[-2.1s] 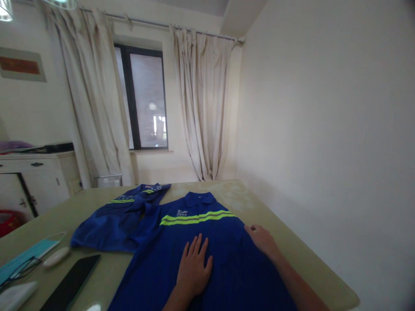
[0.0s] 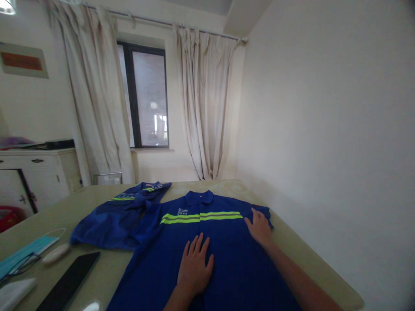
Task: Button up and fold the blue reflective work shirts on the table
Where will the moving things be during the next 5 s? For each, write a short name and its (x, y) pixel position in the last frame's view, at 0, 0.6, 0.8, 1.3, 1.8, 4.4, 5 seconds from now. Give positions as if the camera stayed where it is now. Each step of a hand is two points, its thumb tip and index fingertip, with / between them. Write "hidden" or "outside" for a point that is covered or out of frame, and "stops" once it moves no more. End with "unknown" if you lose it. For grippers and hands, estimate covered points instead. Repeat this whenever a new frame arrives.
bright blue reflective work shirt: (207, 249) (211, 236) (210, 238) (209, 236) (208, 227) (203, 240) (202, 231)
left hand: (213, 255)/(209, 238) (215, 232)/(214, 223) (196, 217)/(196, 213) (163, 221)/(160, 218) (157, 201)/(156, 191) unknown
right hand: (247, 217)/(252, 208) (221, 246)/(222, 230) (223, 241)/(223, 226) unknown

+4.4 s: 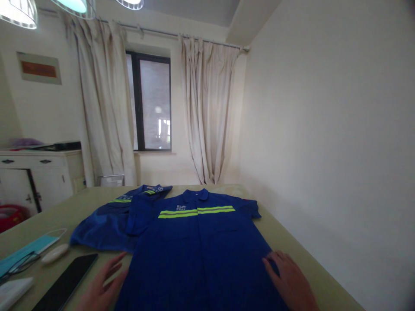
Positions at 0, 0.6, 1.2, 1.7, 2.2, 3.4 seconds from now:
bright blue reflective work shirt: (201, 246) (201, 236) (203, 238) (202, 239) (203, 236) (199, 236)
right hand: (263, 258)/(264, 260) (235, 239)/(235, 231) (235, 240)/(235, 232) unknown

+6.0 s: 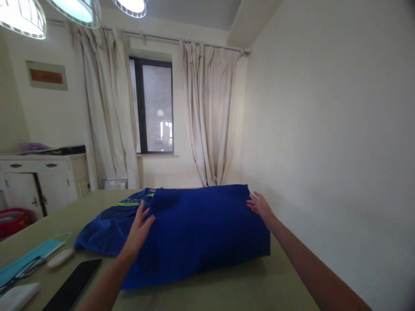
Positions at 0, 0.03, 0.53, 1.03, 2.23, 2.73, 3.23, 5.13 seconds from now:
bright blue reflective work shirt: (201, 232) (201, 233) (197, 244) (202, 262) (197, 259) (199, 252) (215, 238) (259, 220)
blue reflective work shirt with flap pockets: (113, 225) (113, 225) (113, 225) (113, 225) (113, 225) (113, 225) (113, 225) (180, 255)
left hand: (154, 215)/(144, 203) (154, 217)/(143, 205) (136, 275)/(137, 258) (146, 243)/(142, 239) (140, 300)/(147, 272) unknown
right hand: (250, 195)/(249, 194) (248, 199)/(248, 196) (255, 245)/(249, 234) (244, 233)/(241, 225) (246, 250)/(243, 235) (193, 305)/(183, 290) (246, 232)/(236, 225) unknown

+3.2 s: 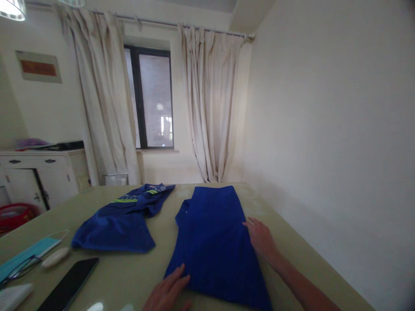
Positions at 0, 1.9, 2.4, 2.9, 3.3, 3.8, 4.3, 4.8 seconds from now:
bright blue reflective work shirt: (216, 240) (255, 218) stops
blue reflective work shirt with flap pockets: (121, 219) (178, 261) (216, 307) (200, 280) (210, 289) (227, 290) outside (190, 227)
left hand: (180, 299)/(187, 277) (162, 302)/(165, 287) unknown

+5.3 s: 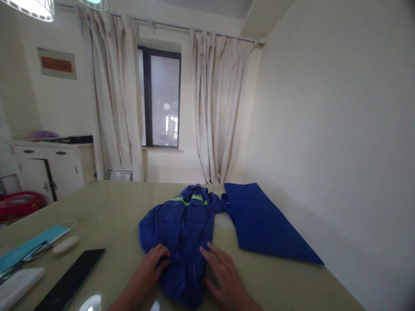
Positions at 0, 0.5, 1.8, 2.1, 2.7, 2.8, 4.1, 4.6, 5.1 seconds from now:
blue reflective work shirt with flap pockets: (183, 235) (182, 231) (199, 260) (204, 258) (193, 232) (193, 229) (188, 244) (189, 243) (185, 244)
left hand: (172, 260)/(172, 261) (117, 242)/(118, 239) (119, 248)/(129, 242) unknown
right hand: (205, 280)/(203, 258) (211, 270)/(215, 277) (277, 235)/(279, 245) (265, 260)/(265, 256) (215, 241)/(215, 234) (212, 237)/(212, 230) (244, 260)/(239, 254) (246, 295)/(247, 290) (217, 245)/(218, 244)

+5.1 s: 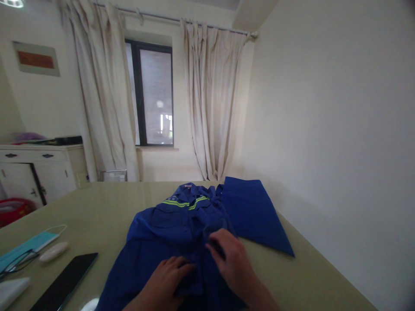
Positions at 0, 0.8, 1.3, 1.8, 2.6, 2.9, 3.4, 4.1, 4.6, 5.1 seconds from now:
blue reflective work shirt with flap pockets: (182, 240) (182, 231) stops
left hand: (178, 291)/(194, 267) (192, 238)/(197, 237) (191, 239)/(194, 238) (189, 240)/(194, 241) (193, 239)/(193, 240) (193, 238)/(195, 237) (193, 237)/(196, 232) (192, 235)/(191, 234) (190, 234)/(189, 237) (192, 231)/(191, 236)
right hand: (214, 238)/(214, 238) (198, 227)/(198, 231) (198, 232)/(196, 234) (200, 230)/(200, 231) (200, 240)/(196, 237) (200, 236)/(196, 236) (195, 238)/(195, 233) (197, 238)/(191, 240) (195, 242)/(187, 242) (190, 234)/(192, 244)

